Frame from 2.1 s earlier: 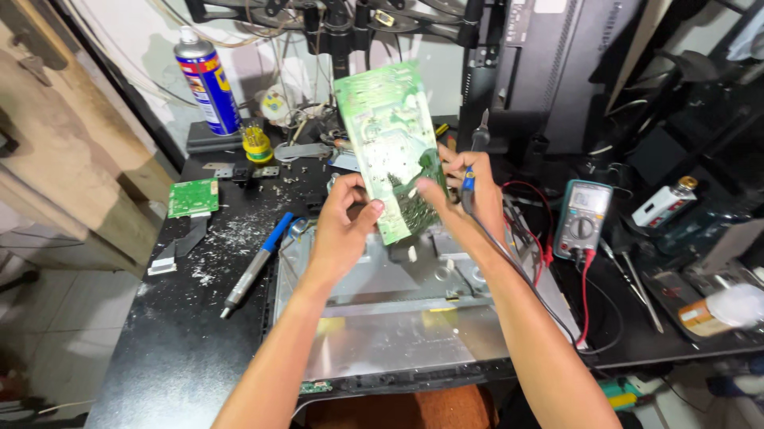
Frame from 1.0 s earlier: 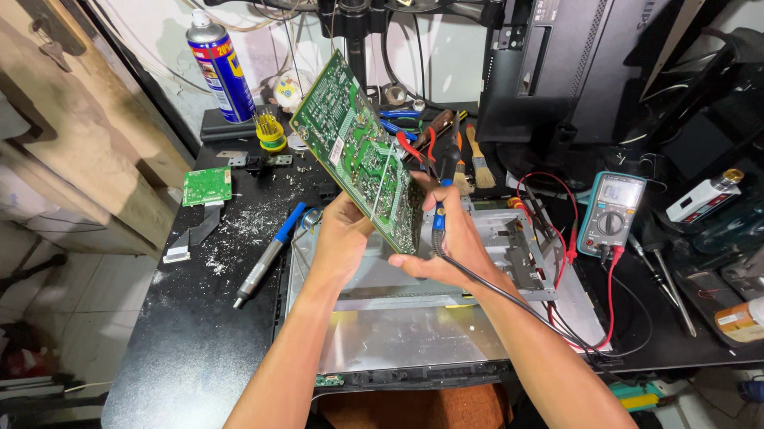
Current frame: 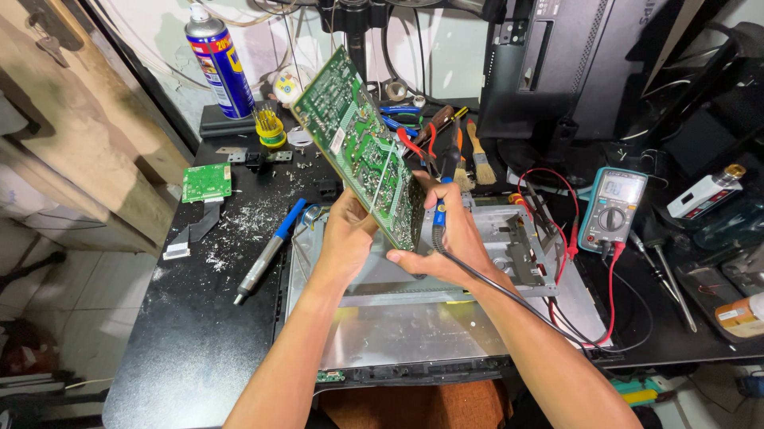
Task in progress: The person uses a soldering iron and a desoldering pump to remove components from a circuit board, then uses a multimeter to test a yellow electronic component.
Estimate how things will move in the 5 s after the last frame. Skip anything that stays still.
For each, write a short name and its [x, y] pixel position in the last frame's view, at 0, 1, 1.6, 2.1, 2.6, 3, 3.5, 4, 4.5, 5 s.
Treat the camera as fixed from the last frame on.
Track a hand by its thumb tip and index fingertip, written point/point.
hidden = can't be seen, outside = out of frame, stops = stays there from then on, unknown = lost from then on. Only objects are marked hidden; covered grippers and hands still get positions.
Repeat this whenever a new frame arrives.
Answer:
large green and tan circuit board: [362, 150] [357, 149] [346, 154] [345, 156] [342, 156] [341, 158] [333, 156] [336, 155] [344, 158] [351, 150]
blue and black soldering iron: [444, 188] [447, 183] [454, 175] [448, 176] [460, 176] [466, 176] [468, 174] [467, 173] [470, 174] [498, 147]
left hand: [391, 209]/[388, 185] [388, 210]/[386, 192] [377, 211]/[376, 194] [376, 209]/[381, 198] [372, 207]/[377, 194] [368, 204]/[376, 193] [370, 203]/[379, 192] [369, 204]/[378, 194] [366, 208]/[375, 197] [357, 203]/[370, 197]
right hand: [396, 258]/[432, 203] [391, 252]/[434, 202] [391, 256]/[428, 194] [413, 218]/[416, 209] [406, 217]/[434, 181] [404, 216]/[436, 192] [407, 216]/[438, 192] [406, 216]/[437, 192] [419, 210]/[445, 191] [549, 166]/[509, 143]

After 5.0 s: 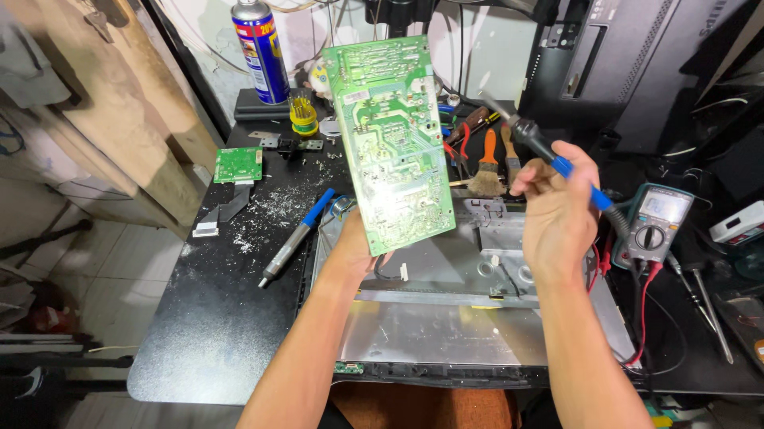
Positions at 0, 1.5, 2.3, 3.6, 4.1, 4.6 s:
large green and tan circuit board: [390, 143] [411, 144] [362, 138] [381, 145] [400, 151] [402, 151]
blue and black soldering iron: [549, 153] [517, 180] [495, 183] [491, 176] [480, 179] [484, 178]
left hand: [391, 196]/[404, 192] [405, 208]/[413, 198] [381, 192]/[396, 193] [391, 196]/[402, 191] [408, 199]/[416, 187] [408, 202]/[415, 190]
right hand: [605, 178]/[561, 149] [538, 173]/[532, 170] [505, 184]/[507, 176] [480, 202]/[485, 179] [435, 227]/[470, 186] [433, 228]/[474, 183]

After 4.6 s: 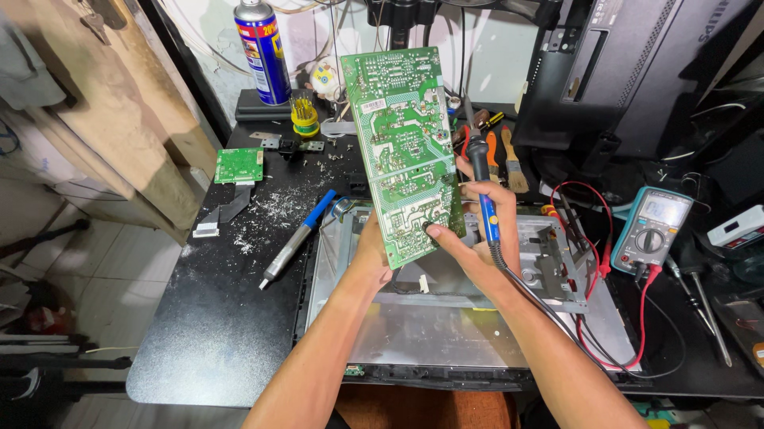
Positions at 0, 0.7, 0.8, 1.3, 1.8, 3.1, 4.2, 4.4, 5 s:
large green and tan circuit board: [401, 155] [418, 154] [429, 147] [553, 110] [556, 114] [551, 115] [561, 111] [586, 93] [624, 82]
blue and black soldering iron: [482, 181] [474, 191] [478, 188] [551, 201] hidden hidden hidden hidden hidden
small yellow transformer: hidden hidden hidden [418, 183] [419, 188] [424, 196] [440, 206] stops
left hand: [407, 205]/[414, 193] [421, 197]/[431, 180] [416, 197]/[428, 179] [407, 191]/[419, 165] [403, 189]/[425, 163] [406, 191]/[428, 176] [422, 202]/[418, 198] stops
right hand: [432, 231]/[472, 186] [412, 251]/[466, 181] [419, 250]/[472, 179] [534, 199]/[533, 156] [560, 194]/[534, 141] [553, 196]/[528, 148] [563, 196]/[538, 142] [639, 190]/[548, 118] [716, 185]/[574, 111]

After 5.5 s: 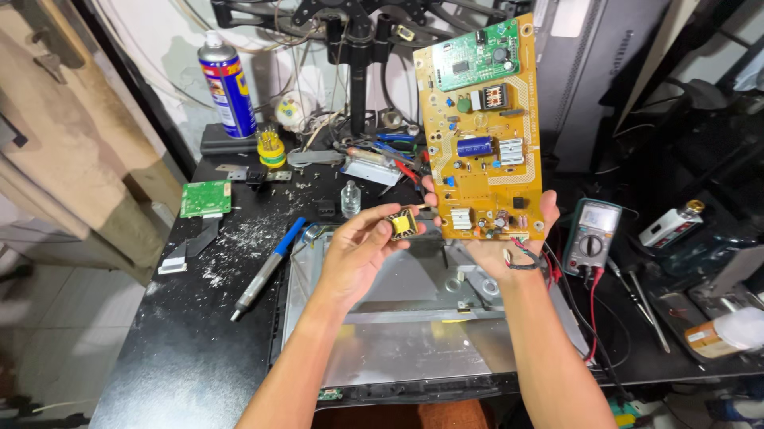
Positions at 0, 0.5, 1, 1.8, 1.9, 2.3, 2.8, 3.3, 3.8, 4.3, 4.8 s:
large green and tan circuit board: [481, 131] [474, 135] [477, 134] [443, 121] [441, 120] [451, 117] [484, 151] [472, 233] [475, 246] stops
blue and black soldering iron: hidden hidden hidden hidden hidden hidden [536, 202] [513, 245] [640, 247] outside outside
small yellow transformer: [402, 223] [404, 224] [404, 224] [393, 220] [393, 217] [394, 216] [382, 214] [415, 224] [588, 228] outside outside
left hand: [385, 225]/[398, 208] [386, 225]/[400, 203] [387, 227]/[400, 206] [379, 222]/[396, 200] [378, 222]/[394, 196] [381, 226]/[394, 196] [378, 218]/[383, 195] [410, 230]/[417, 202] [590, 246]/[589, 206] outside outside
right hand: [559, 195]/[462, 150] [546, 195]/[457, 153] [550, 194]/[460, 154] [528, 174]/[430, 145] [524, 170]/[429, 144] [527, 170]/[431, 138] [497, 212]/[525, 178] [460, 284]/[508, 237] [604, 264]/[629, 239] outside outside

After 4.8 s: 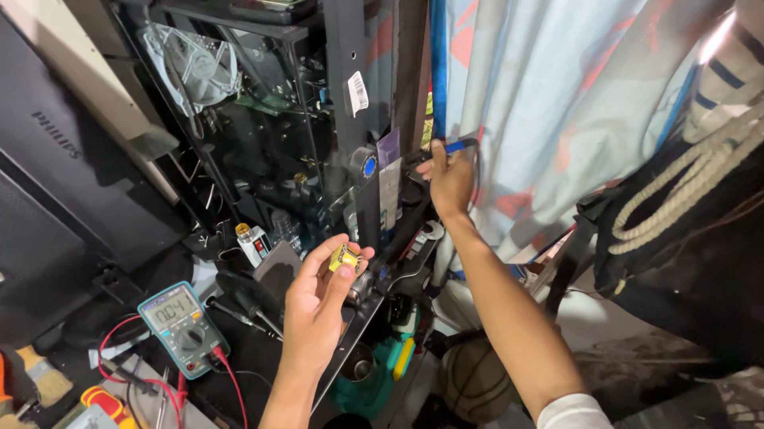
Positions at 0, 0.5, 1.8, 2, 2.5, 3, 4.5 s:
small yellow transformer: [345, 259] [369, 235] outside outside outside stops
teal digital multimeter: [184, 328] [184, 328] [259, 284] [247, 284] [209, 295] [213, 295] [189, 307]
left hand: [349, 262]/[351, 237] [372, 240]/[377, 215] outside/[25, 399] outside/[19, 417] outside outside outside
right hand: [437, 141]/[434, 150] [442, 145]/[439, 143] [287, 251]/[286, 240] [274, 256]/[274, 242] [236, 273]/[230, 260] [235, 275]/[228, 263] [188, 338]/[183, 323]

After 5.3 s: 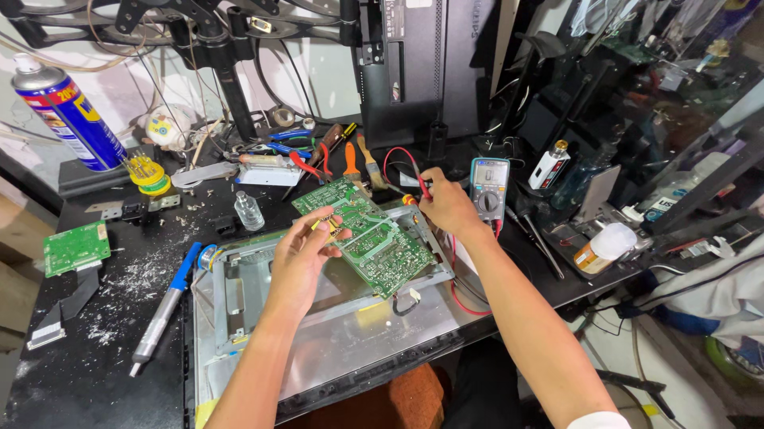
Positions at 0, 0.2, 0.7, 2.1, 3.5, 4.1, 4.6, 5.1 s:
small yellow transformer: [326, 224] [324, 224] [320, 230] [311, 236] [327, 226] stops
red and black test probes: [425, 191] [425, 189] [397, 167] [357, 199] [370, 203] [371, 210] stops
right hand: [424, 201]/[427, 178] [422, 201]/[427, 179] [402, 174]/[404, 174] [352, 204]/[364, 203] [377, 194]/[370, 185] [374, 204]/[372, 192] stops

